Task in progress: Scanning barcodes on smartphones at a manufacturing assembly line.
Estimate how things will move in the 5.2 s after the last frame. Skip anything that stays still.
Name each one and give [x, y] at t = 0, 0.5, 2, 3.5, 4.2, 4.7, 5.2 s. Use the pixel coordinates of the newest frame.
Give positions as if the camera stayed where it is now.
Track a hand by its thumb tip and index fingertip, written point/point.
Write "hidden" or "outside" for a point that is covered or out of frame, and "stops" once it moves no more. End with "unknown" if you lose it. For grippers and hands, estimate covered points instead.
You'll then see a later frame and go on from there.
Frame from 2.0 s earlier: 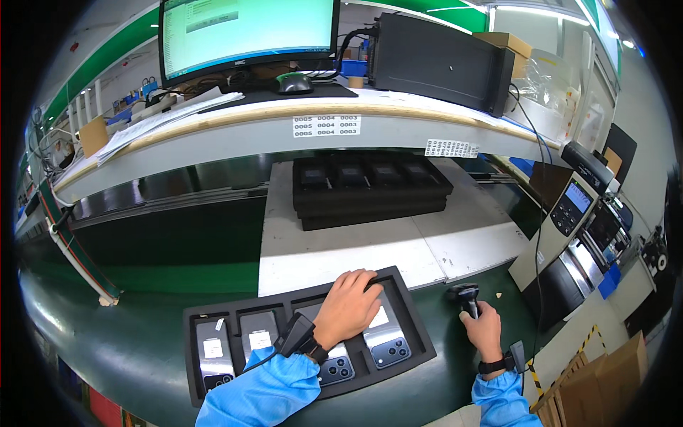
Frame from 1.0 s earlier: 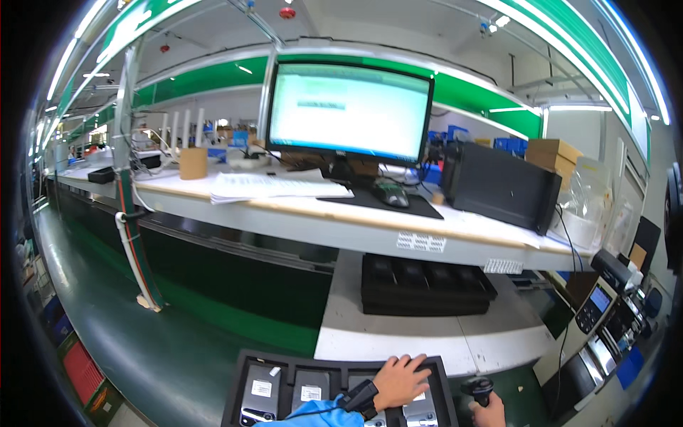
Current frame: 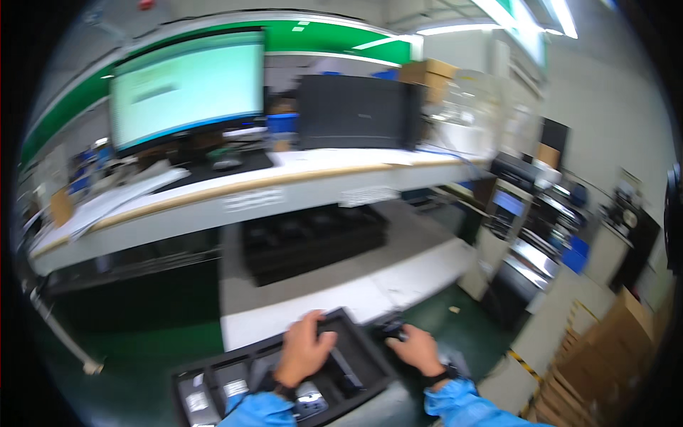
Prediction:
black handheld barcode scanner: [395, 331] [391, 335] [399, 336] [399, 336] [365, 361] [348, 373] [411, 325]
white barcode label: hidden hidden [530, 246] [365, 367] hidden hidden hidden
left hand: [329, 336]/[319, 315] [321, 337]/[310, 319] [324, 336]/[315, 323] [340, 341]/[328, 323] [286, 359]/[280, 349] [297, 357]/[294, 345] [306, 357]/[300, 346]
right hand: [389, 341]/[400, 332] [387, 344]/[399, 339] [515, 257]/[515, 254] [375, 376]/[375, 371] [360, 371]/[346, 370] [341, 392]/[339, 385] [404, 334]/[410, 324]

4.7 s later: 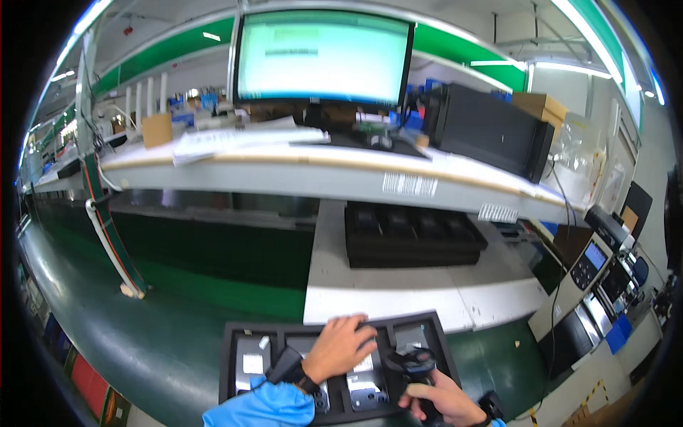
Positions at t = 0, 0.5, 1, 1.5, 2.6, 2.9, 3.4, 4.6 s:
black handheld barcode scanner: [418, 374] [475, 347] [471, 346] [470, 348] [471, 347] [473, 345] [480, 345] [480, 345]
white barcode label: hidden hidden hidden hidden hidden [602, 297] [602, 297] [450, 336]
left hand: [373, 346]/[373, 334] [379, 348]/[375, 336] [368, 337]/[364, 309] [365, 339]/[358, 302] [367, 341]/[364, 313] [368, 341]/[366, 320] [352, 337]/[351, 329] [365, 339]/[363, 324]
right hand: [409, 389]/[404, 383] [467, 353]/[474, 346] [462, 355]/[472, 353] [460, 357]/[470, 355] [461, 355]/[470, 354] [462, 355]/[471, 354] [516, 328]/[532, 317] [439, 356]/[436, 365]

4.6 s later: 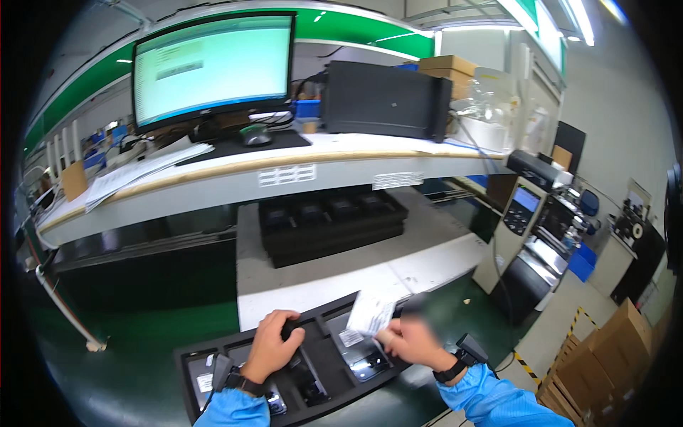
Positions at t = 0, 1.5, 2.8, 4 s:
black handheld barcode scanner: [415, 309] [385, 317] [385, 340] [408, 318]
blue smartphone in wrap: [271, 397] [271, 397] [271, 397] [253, 389]
white barcode label: [371, 313] [329, 373] stops
left hand: [297, 333]/[292, 319] [260, 346]/[255, 344] [267, 348]/[259, 348] [252, 348]/[242, 343]
right hand: [378, 332]/[378, 342] [389, 327]/[383, 321] [384, 352]/[386, 340] [408, 326]/[415, 325]

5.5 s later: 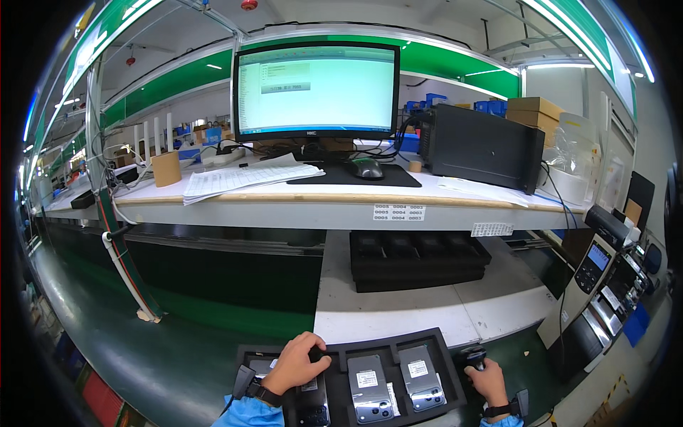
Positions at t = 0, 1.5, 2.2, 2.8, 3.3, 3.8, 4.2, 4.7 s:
black handheld barcode scanner: [476, 361] [473, 375] [473, 375] [481, 362] [339, 389] [308, 403] [497, 360] [490, 357]
blue smartphone in wrap: [312, 397] [316, 394] [314, 400] [341, 395] stops
white barcode label: [611, 298] hidden [329, 406] [354, 408] stops
left hand: [327, 360]/[320, 350] [326, 349]/[331, 338] [327, 355]/[330, 336] [332, 356]/[326, 338] [263, 346]/[263, 343] [276, 352]/[266, 344] [288, 368]/[270, 343] [302, 366]/[284, 345]

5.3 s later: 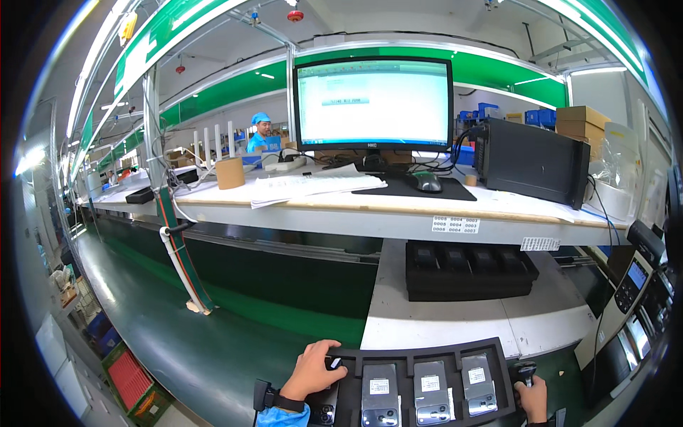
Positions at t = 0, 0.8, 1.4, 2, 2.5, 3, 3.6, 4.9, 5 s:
black foam phone tray: [406, 388] [406, 388] [406, 388] [406, 388] [406, 388] [406, 388] [406, 388] [429, 356] [433, 349]
blue smartphone in wrap: [478, 384] [478, 384] [478, 384] [478, 384] [478, 384] [478, 384] [478, 384] [506, 329] [510, 319]
blue smartphone in wrap: [431, 393] [431, 393] [431, 393] [431, 393] [431, 393] [431, 393] [431, 393] [455, 350] [463, 338]
blue smartphone in wrap: [380, 395] [380, 395] [380, 395] [380, 395] [380, 395] [380, 395] [380, 395] [396, 368] [403, 358]
blue smartphone in wrap: [324, 397] [320, 398] [320, 399] [321, 398] [331, 400] [326, 398] [322, 394] [337, 374] [344, 367]
white barcode label: [450, 404] [450, 404] [450, 404] [450, 404] [450, 404] [450, 404] hidden [421, 378] [429, 369]
white barcode label: [400, 409] [400, 409] [400, 409] [400, 409] [400, 409] [400, 409] hidden [358, 390] [365, 383]
white barcode label: hidden hidden hidden [641, 321] [638, 333] [635, 342] [315, 400] hidden hidden
left hand: [345, 370]/[337, 346] [338, 367]/[335, 356] [339, 367]/[327, 356] [340, 365]/[329, 355] [348, 365]/[341, 355] [342, 361]/[336, 350] [335, 360]/[331, 342] [296, 338]/[297, 332] [294, 335]/[296, 329]
right hand: [519, 386]/[522, 386] [522, 385]/[525, 385] [522, 385]/[525, 384] [541, 374]/[559, 360] unknown

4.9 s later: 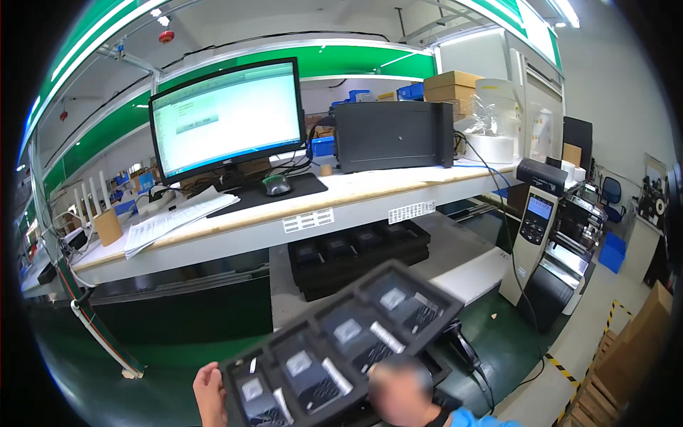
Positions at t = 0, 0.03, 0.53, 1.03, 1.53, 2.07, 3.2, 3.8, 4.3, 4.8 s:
black handheld barcode scanner: [461, 341] [461, 341] [458, 339] [456, 337] [453, 335] [420, 370] [437, 337] stops
black foam phone tray: [339, 350] [340, 342] [348, 246] [356, 241] stops
blue smartphone in wrap: [356, 338] [360, 325] hidden hidden hidden hidden hidden hidden hidden hidden
left hand: [218, 373]/[217, 367] [214, 371]/[214, 364] [254, 390]/[251, 387] [258, 391]/[252, 385] [246, 390]/[239, 380] [285, 363]/[276, 351] [402, 347]/[391, 339] [389, 342]/[381, 336] [389, 342]/[378, 334] [388, 342]/[375, 338]
right hand: [371, 368]/[368, 351] [377, 355]/[374, 338] [379, 223]/[376, 224] [390, 235]/[392, 250] [454, 346]/[463, 334] [411, 379]/[416, 379] [434, 349]/[445, 345] [435, 349]/[444, 344] [435, 348]/[445, 345] [434, 348]/[448, 335]

